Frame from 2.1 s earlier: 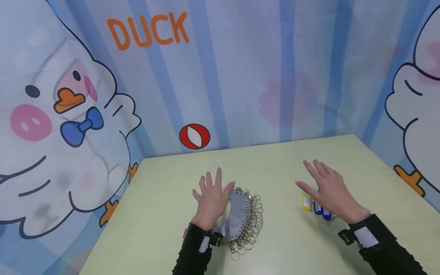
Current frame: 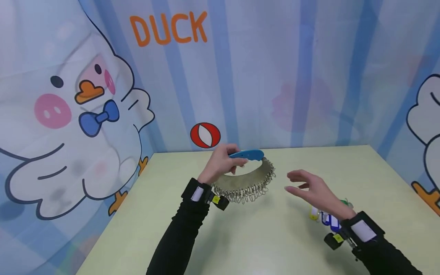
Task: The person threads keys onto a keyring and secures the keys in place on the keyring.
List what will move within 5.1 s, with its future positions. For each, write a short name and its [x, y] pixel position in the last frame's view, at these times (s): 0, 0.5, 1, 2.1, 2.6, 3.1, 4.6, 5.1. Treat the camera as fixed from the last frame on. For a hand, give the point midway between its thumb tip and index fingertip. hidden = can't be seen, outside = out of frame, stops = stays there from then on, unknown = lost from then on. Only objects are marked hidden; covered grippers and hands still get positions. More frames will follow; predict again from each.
metal key ring organizer with blue handle: [245, 179] [252, 184] stops
right hand: [281, 177] [270, 174] [276, 170] [284, 166] [276, 169] [279, 168] stops

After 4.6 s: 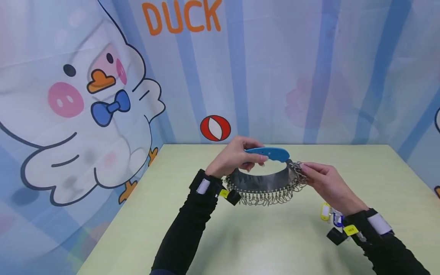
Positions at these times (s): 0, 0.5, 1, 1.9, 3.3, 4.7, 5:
metal key ring organizer with blue handle: [263, 180] [263, 181] [264, 188] [273, 209] [263, 200] [263, 195] [262, 194]
left hand: [262, 156] [262, 158] [262, 167] [271, 181] [256, 170] [264, 208] [260, 209]
right hand: [293, 166] [293, 168] [293, 169] [295, 174] [301, 178] [317, 204] [314, 204]

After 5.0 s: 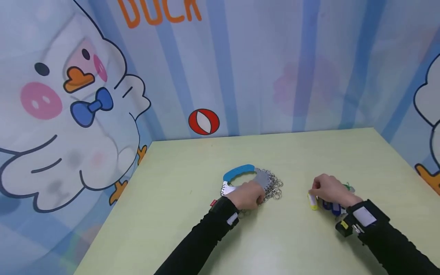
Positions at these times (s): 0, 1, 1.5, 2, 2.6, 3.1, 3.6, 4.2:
key with yellow tag: [313, 202] [279, 194] [274, 197] stops
left hand: [252, 198] [257, 185] stops
right hand: [304, 189] [264, 180] [257, 186] stops

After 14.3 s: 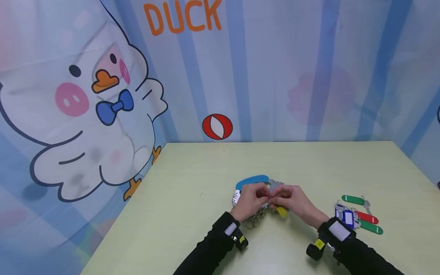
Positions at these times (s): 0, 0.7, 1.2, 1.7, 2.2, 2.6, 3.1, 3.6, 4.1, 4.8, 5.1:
key with yellow tag: [281, 211] [281, 211] [281, 211] [282, 211] [282, 212] [283, 212] [282, 212] [281, 213] [287, 207] stops
right hand: [266, 193] [265, 193] [266, 193] [266, 193] [266, 194] [266, 194] [266, 194] [267, 196] [276, 198] [279, 192] [279, 192]

